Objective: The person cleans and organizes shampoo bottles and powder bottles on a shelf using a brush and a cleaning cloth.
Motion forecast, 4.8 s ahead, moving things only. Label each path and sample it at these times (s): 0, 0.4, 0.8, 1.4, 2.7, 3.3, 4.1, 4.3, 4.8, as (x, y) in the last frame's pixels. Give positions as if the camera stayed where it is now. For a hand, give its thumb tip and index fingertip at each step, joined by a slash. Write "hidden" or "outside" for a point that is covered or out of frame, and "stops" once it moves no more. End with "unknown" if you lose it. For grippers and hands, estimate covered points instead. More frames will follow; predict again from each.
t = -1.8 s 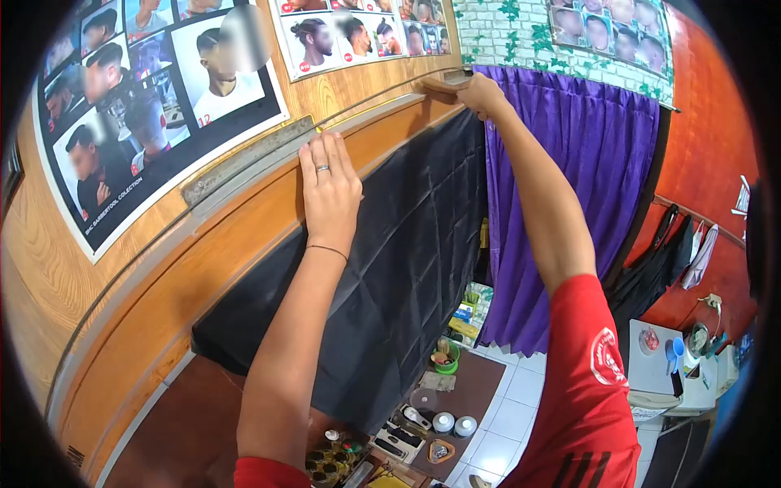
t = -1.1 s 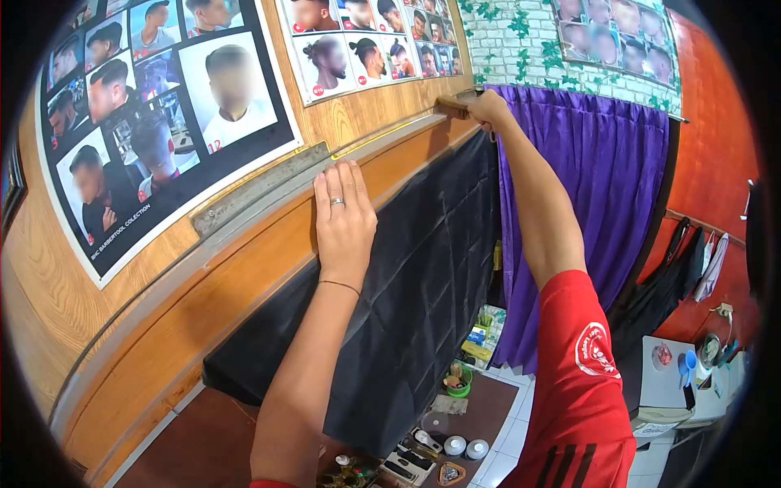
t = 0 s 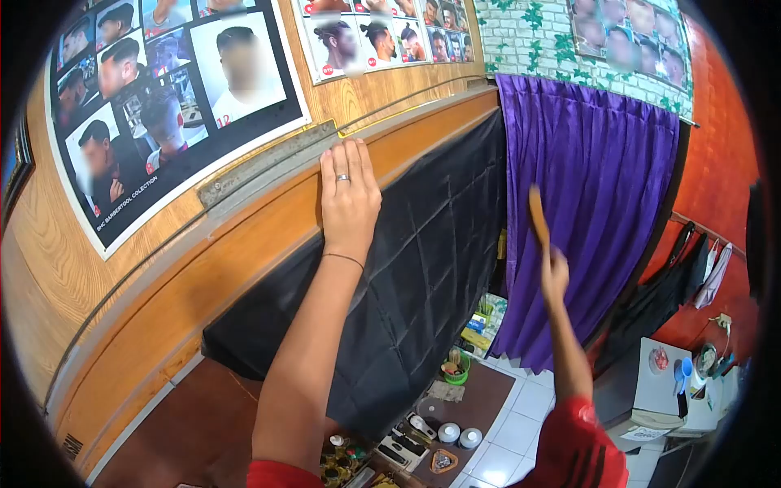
wooden-handled brush: (539, 222) (532, 371) (506, 464) (362, 436) (162, 437) (139, 464) (213, 427) (232, 457) (279, 457)
left hand: (368, 195)/(356, 139) (401, 211)/(371, 166) outside outside outside outside outside outside outside
right hand: (548, 252)/(549, 251) (551, 464)/(550, 476) (509, 475)/(515, 484) (393, 460)/(389, 445) (200, 450)/(185, 439) (168, 475)/(153, 461) (249, 436)/(237, 422) (269, 469)/(264, 452) (329, 485)/(338, 468)

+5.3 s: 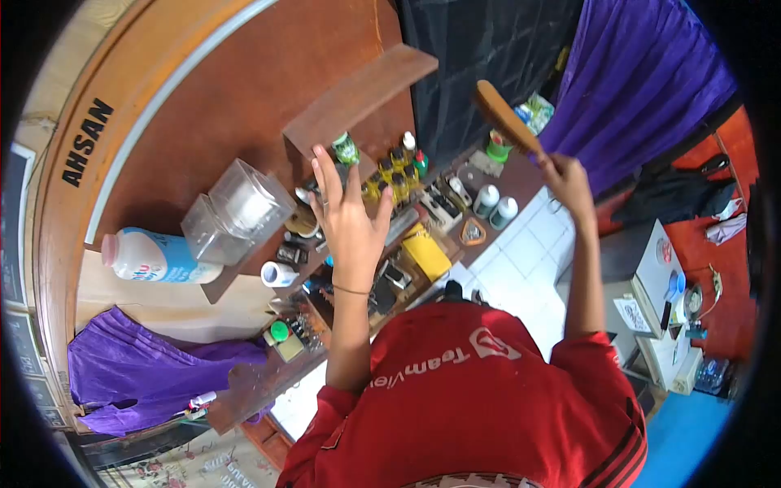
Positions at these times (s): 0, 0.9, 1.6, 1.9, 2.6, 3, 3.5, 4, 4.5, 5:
wooden-handled brush: (512, 123) (442, 264) (425, 256) (431, 247) (430, 247) (427, 251) (430, 247) (426, 251) (437, 235) (432, 242)
grey cleaning cloth: (486, 163) (486, 163) (486, 163) (486, 163) (486, 163) (486, 163) (485, 162) (488, 162) (548, 167) (466, 226)
left hand: (386, 192)/(354, 166) (440, 274)/(439, 284) (429, 268)/(423, 269) (443, 260)/(430, 244) (439, 248)/(435, 235) (439, 251)/(436, 243) (440, 248)/(437, 239) (438, 251)/(434, 241) (447, 243)/(442, 226) (462, 216)/(474, 215)
right hand: (540, 158)/(543, 162) (459, 298)/(464, 286) (449, 267)/(450, 260) (457, 254)/(459, 246) (500, 180)/(497, 171) (488, 178)/(491, 172) (494, 171)/(494, 172) (501, 164)/(503, 164) (542, 185)/(543, 188) (486, 215)/(489, 208)

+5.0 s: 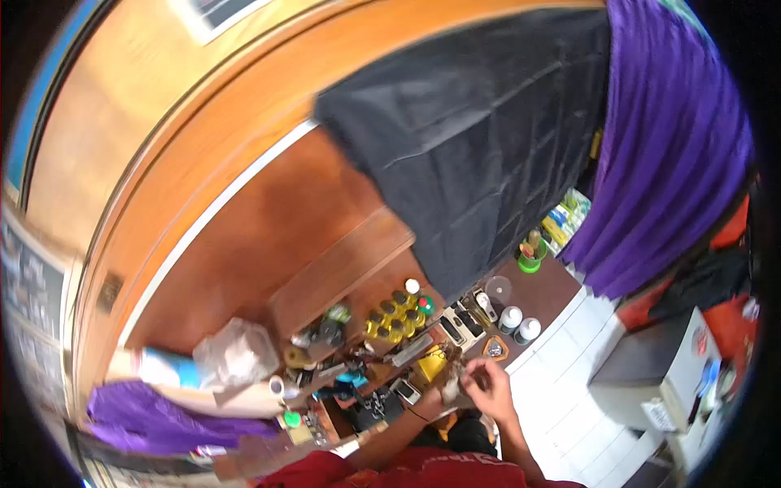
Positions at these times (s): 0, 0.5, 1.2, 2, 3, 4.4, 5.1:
wooden-handled brush: (434, 375) (414, 396) stops
grey cleaning cloth: (451, 382) (380, 321) (314, 275) (377, 237) (392, 239) (348, 289) (302, 307)
left hand: (452, 369)/(468, 365) (348, 358)/(345, 339) (250, 369)/(241, 345) (281, 354)/(277, 336) (281, 342)/(282, 332) (289, 341)/(282, 323) (276, 369)/(244, 343)
right hand: (466, 381)/(470, 374) (400, 313)/(407, 311) (291, 307)/(304, 280) (357, 239)/(371, 220) (380, 221)/(378, 211) (347, 325)/(321, 293) (287, 343)/(279, 315)

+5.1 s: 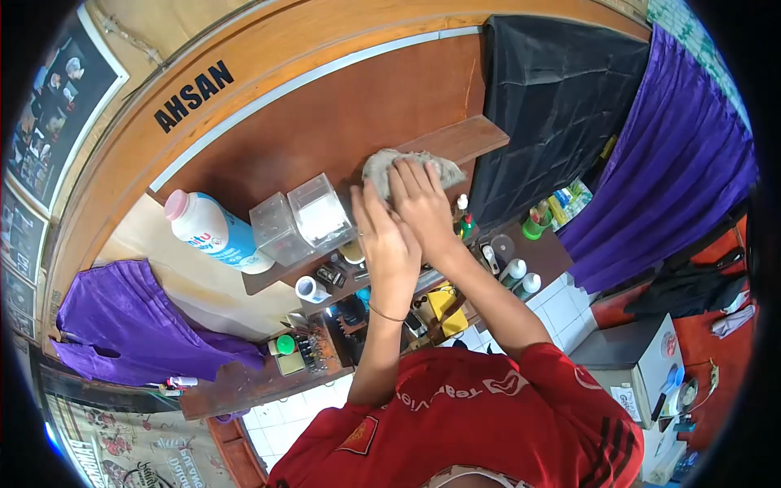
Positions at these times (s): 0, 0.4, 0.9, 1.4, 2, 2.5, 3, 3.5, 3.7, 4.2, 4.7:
grey cleaning cloth: (408, 172) (409, 180) (418, 169) (417, 174) (411, 169) (399, 176) (401, 175) (378, 133) (392, 148) (456, 127) (465, 124)
left hand: (395, 214)/(367, 180) (421, 206)/(395, 187) (411, 188)/(395, 175) (394, 195)/(380, 184) (364, 200)/(368, 188) (358, 210)/(363, 196) (373, 211)/(404, 196) (371, 192)/(345, 179) (387, 189)/(376, 169) (401, 207)/(396, 174) (401, 193)/(399, 176)
right hand: (388, 203)/(395, 169) (396, 200)/(397, 170) (405, 184)/(410, 157) (391, 193)/(396, 167) (369, 192)/(370, 176) (359, 196)/(363, 177) (373, 200)/(365, 181) (391, 145)/(394, 107) (387, 187)/(385, 163) (437, 150)/(447, 151) (452, 152)/(462, 153)

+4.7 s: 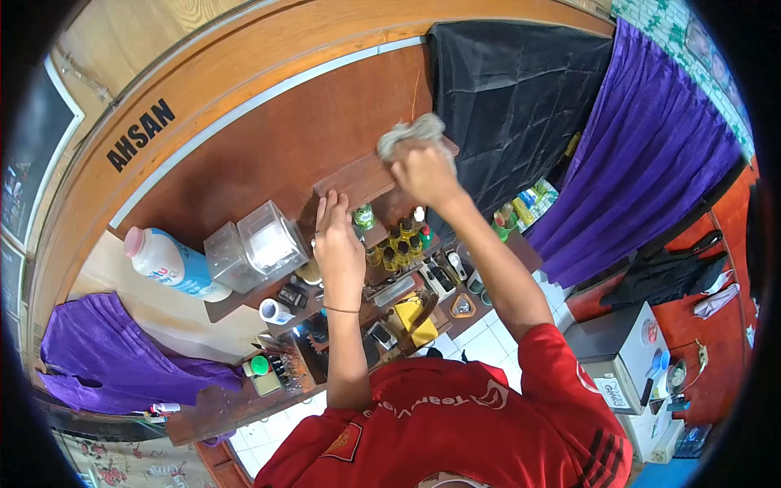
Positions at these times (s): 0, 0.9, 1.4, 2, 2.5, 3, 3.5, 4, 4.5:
grey cleaning cloth: (411, 138) (442, 162) (425, 177) (408, 190) (413, 196) (395, 217) (370, 229) (359, 229) (374, 234)
small green bottle: (364, 218) (364, 218) (364, 218) (364, 218) (364, 218) (364, 218) (348, 224) (331, 230) (333, 229)
left hand: (345, 216)/(343, 198) (342, 215)/(345, 199) (345, 211)/(345, 196) (345, 211)/(346, 196) (343, 211)/(346, 196) (343, 212)/(345, 197) (358, 196)/(345, 198) (353, 262)/(341, 249) (342, 245)/(324, 228)
right hand: (399, 169)/(410, 168) (461, 138)/(447, 141) (456, 159)/(433, 148) (442, 165)/(411, 155) (449, 173)/(420, 160) (416, 187)/(393, 186) (374, 201)/(354, 198) (375, 196)/(356, 194) (387, 210)/(381, 222)

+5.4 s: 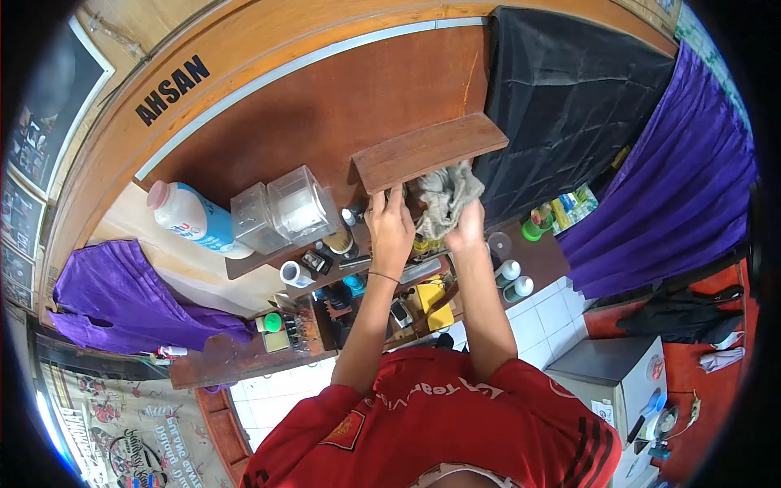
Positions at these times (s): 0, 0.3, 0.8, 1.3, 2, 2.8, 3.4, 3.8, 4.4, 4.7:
grey cleaning cloth: (445, 198) (463, 213) (432, 100) (426, 118) (338, 80) (343, 147) (314, 136) (356, 139) (384, 51) (412, 73)
left hand: (402, 206)/(397, 178) (409, 215)/(399, 180) (399, 228)/(396, 213) (384, 191)/(377, 174) (383, 191)/(378, 175) (379, 220)/(370, 197) (387, 220)/(370, 194) (384, 226)/(368, 194) (391, 217)/(370, 190) (389, 219)/(371, 189)
right hand: (463, 175)/(442, 169) (487, 185)/(467, 181) (446, 117)/(435, 105) (447, 129)/(429, 123) (380, 86)/(351, 81) (373, 155)/(348, 163) (347, 153)/(318, 156) (386, 151)/(361, 156) (425, 83)/(393, 78) (434, 112)/(401, 109)

